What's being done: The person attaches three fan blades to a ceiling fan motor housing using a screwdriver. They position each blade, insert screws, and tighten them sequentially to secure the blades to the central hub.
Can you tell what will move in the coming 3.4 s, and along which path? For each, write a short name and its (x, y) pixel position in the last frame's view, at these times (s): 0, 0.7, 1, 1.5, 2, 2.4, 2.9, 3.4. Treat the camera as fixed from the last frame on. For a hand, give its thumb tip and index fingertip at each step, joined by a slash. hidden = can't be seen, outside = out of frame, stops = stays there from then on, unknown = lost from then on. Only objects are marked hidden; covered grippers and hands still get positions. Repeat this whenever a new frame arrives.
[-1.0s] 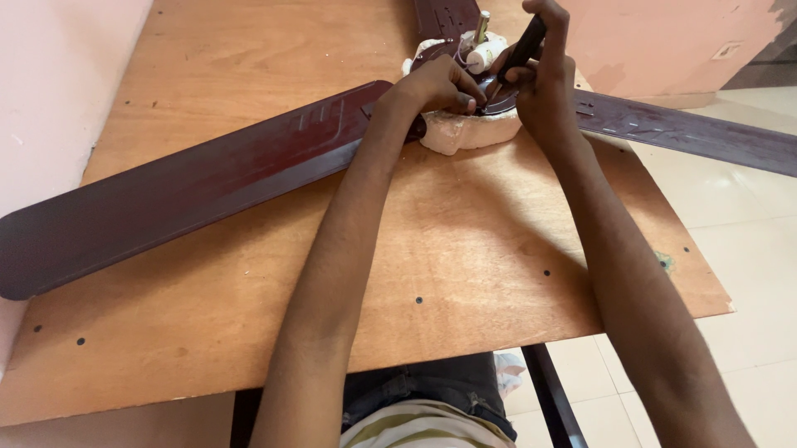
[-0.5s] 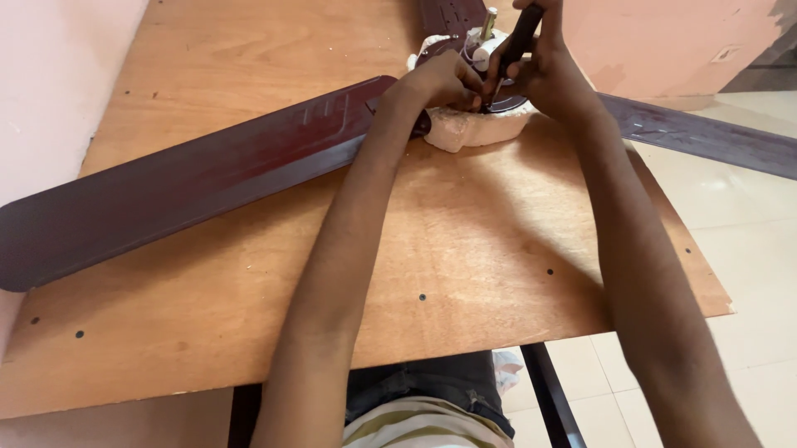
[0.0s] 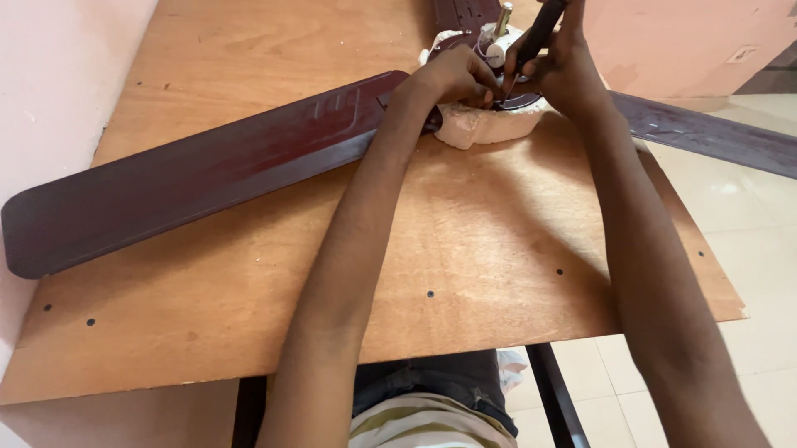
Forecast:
maroon three-blade ceiling fan: (493, 71) (493, 71) (493, 71) (493, 71) (498, 75) (496, 79) (518, 88) (498, 79)
black-handled screwdriver: (532, 42) (529, 52) (526, 59) (605, 47) (605, 76) (607, 90) (577, 126) hidden
white foam support: (488, 122) (488, 122) (488, 122) (488, 122) (500, 123) (492, 125) (506, 135) (483, 120)
left hand: (489, 95)/(499, 93) (488, 96)/(502, 87) (490, 96)/(500, 87) (487, 104)/(496, 96) (473, 147)/(444, 61) (446, 138)/(447, 81) (446, 117)/(465, 55) (428, 75)/(439, 41)
right hand: (533, 67)/outside (535, 64)/(540, 18) (530, 60)/(531, 21) (600, 60)/(653, 0) (603, 94)/(607, 61) (586, 113)/(608, 82) (536, 177)/(573, 124) outside/(569, 419)

